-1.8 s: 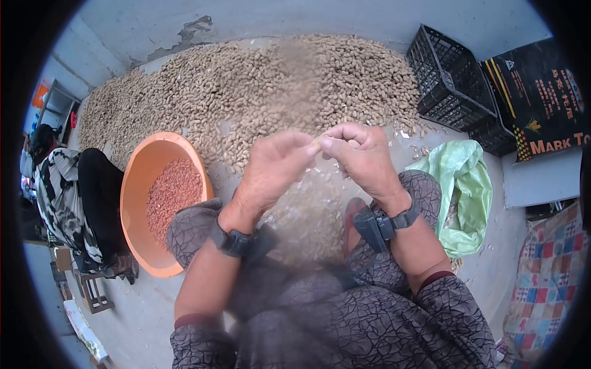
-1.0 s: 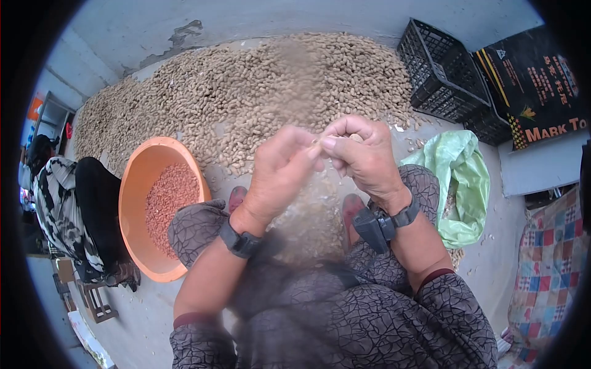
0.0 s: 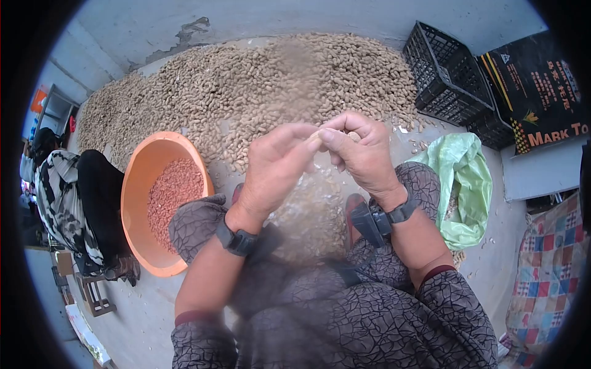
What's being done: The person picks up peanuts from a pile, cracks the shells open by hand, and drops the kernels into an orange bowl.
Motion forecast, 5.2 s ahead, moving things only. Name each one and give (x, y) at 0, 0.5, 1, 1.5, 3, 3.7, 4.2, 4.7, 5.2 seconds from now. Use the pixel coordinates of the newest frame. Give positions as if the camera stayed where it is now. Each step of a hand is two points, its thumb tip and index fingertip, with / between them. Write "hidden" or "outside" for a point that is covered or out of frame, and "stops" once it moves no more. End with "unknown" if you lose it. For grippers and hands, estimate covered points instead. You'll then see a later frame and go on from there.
peanut pod: (316, 137) (328, 142) (312, 136) hidden (321, 118) (312, 129) (318, 136) (313, 143) (306, 135)
left hand: (317, 141)/(320, 130) (325, 150)/(327, 145) (310, 141)/(314, 139) (295, 125)/(297, 125) (293, 118)/(302, 120) (309, 135)/(309, 130) (316, 137)/(312, 139) (305, 130)/(308, 139) (300, 127)/(307, 136)
right hand: (324, 132)/(323, 135) (331, 127)/(332, 144) (313, 121)/(314, 133) (322, 124)/(320, 126) (330, 114)/(323, 111) (318, 127)/(312, 126) (325, 134)/(318, 134) (320, 139)/(315, 137) (312, 131)/(311, 133)

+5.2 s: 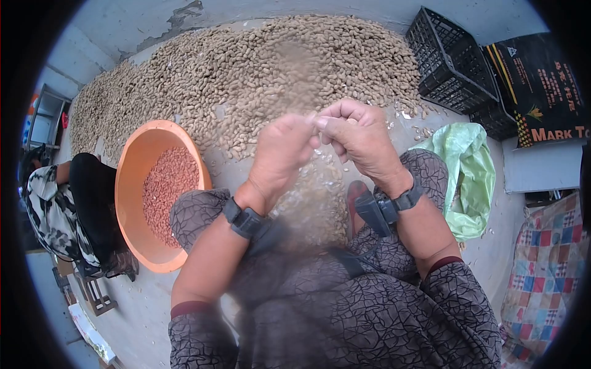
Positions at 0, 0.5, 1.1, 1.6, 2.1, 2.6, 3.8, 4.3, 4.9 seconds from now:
peanut pod: hidden hidden hidden hidden (317, 142) (305, 128) (319, 123) (311, 111) (300, 131)
left hand: (308, 115)/(315, 125) (310, 119)/(317, 134) (308, 129)/(319, 130) (278, 117)/(290, 127) (319, 144)/(328, 142) (294, 121)/(308, 120) (323, 118)/(343, 131) (299, 115)/(315, 108) (299, 125)/(309, 117)
right hand: (322, 120)/(321, 122) (324, 128)/(324, 130) (325, 132)/(322, 131) (325, 123)/(320, 137) (317, 123)/(309, 141) (316, 126)/(315, 129) (316, 117)/(304, 124) (319, 105)/(314, 125) (306, 122)/(306, 132)

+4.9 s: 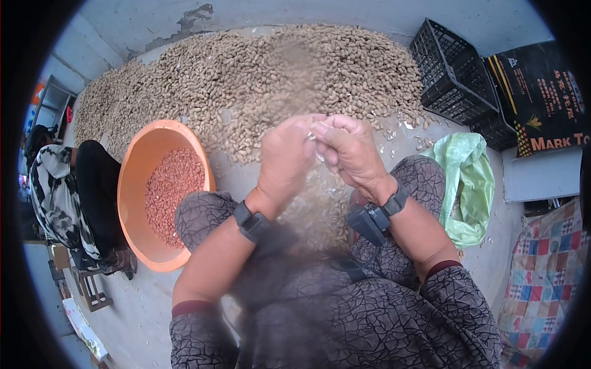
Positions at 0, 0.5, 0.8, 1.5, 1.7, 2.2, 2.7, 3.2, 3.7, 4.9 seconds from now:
peanut pod: (311, 134) (311, 121) (307, 138) (317, 127) (319, 126) (319, 130) (314, 133) (311, 133) (321, 124) hidden
left hand: (311, 128)/(319, 122) (298, 117)/(309, 131) (297, 117)/(308, 132) (303, 123)/(315, 132) (308, 125)/(320, 127) (314, 141)/(322, 144) (308, 140)/(314, 137) (308, 143)/(310, 149) (306, 138)/(315, 141) (306, 128)/(312, 134)
right hand: (318, 125)/(316, 136) (315, 129)/(318, 135) (313, 144)/(318, 143) (324, 135)/(320, 135) (327, 131)/(323, 138) (332, 126)/(326, 139) (325, 137)/(323, 143) (318, 142)/(315, 143) (335, 122)/(329, 128) (320, 132)/(320, 131)

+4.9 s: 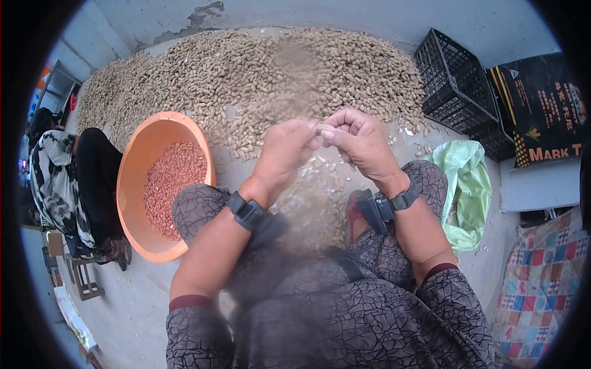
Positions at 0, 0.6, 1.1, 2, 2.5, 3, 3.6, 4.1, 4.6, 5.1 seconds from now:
peanut pod: (324, 128) (330, 126) (332, 134) (332, 128) (334, 134) (334, 131) hidden hidden hidden hidden
peanut pod: hidden hidden hidden hidden hidden hidden hidden (346, 165) (329, 135) (326, 130)
left hand: (312, 123)/(318, 130) (320, 127)/(328, 131) (326, 134)/(329, 146) (331, 132)/(332, 154) (331, 135)/(336, 152) (321, 126)/(333, 152) (309, 122)/(319, 132) (344, 156)/(347, 160) (318, 125)/(327, 130) (323, 129)/(328, 133)
right hand: (326, 127)/(326, 127) (331, 130)/(335, 122) (338, 131)/(339, 134) (338, 126)/(334, 127) (340, 133)/(344, 141) (343, 131)/(342, 136) (362, 103)/(338, 140) (345, 115)/(326, 146) (339, 129)/(335, 131) (331, 127)/(327, 124)

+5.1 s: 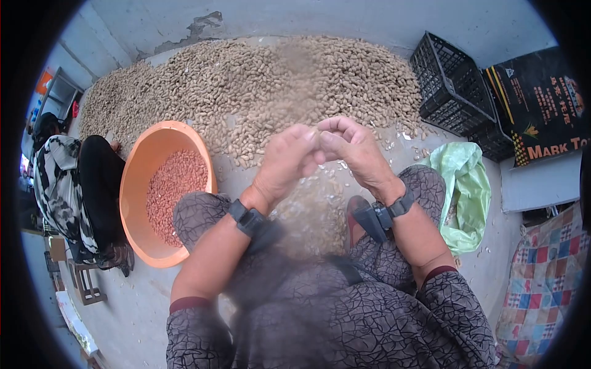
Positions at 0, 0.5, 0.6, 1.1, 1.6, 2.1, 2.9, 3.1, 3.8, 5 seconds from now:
left hand: (315, 134)/(320, 139) (328, 135)/(342, 133) (326, 129)/(340, 135) (332, 134)/(336, 144) (312, 128)/(322, 126) (307, 123)/(317, 132) (289, 139)/(300, 157) (287, 150)/(305, 163) (266, 149)/(282, 143) (251, 100)/(257, 104)
right hand: (322, 133)/(319, 130) (321, 134)/(304, 138) (324, 132)/(306, 136) (328, 126)/(313, 131) (320, 128)/(318, 138) (324, 131)/(323, 138) (346, 142)/(348, 153) (355, 150)/(352, 160) (398, 113)/(385, 123) (363, 115)/(361, 126)

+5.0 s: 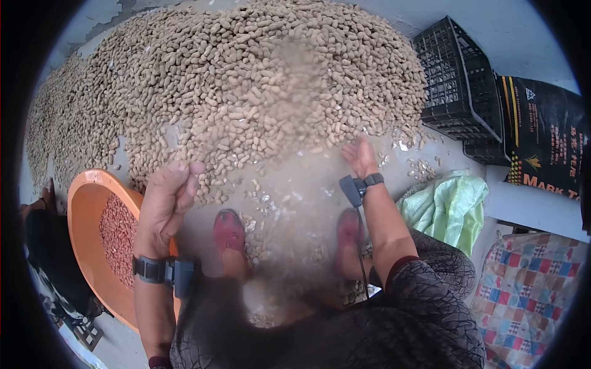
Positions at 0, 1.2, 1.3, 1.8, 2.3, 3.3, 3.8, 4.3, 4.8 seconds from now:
handful of unshelled peanuts: hidden (327, 143) (327, 144) (344, 238) (415, 286) (438, 319) (466, 298) (434, 330) hidden
peanut pod: hidden hidden hidden (329, 221) (410, 275) (441, 352) (437, 359) outside outside
left hand: (187, 166)/(200, 170) (169, 177)/(181, 169) (168, 182)/(181, 172) (223, 317)/(260, 276) (106, 251)/(111, 248) (443, 361)/(454, 338) (447, 360)/(450, 348) outside outside
right hand: (361, 131)/(352, 138) (333, 123)/(322, 122) (336, 121)/(321, 124) (351, 195)/(309, 217) (427, 264)/(402, 276) (462, 297)/(442, 310) (492, 279)/(482, 288) (458, 325)/(448, 310) outside

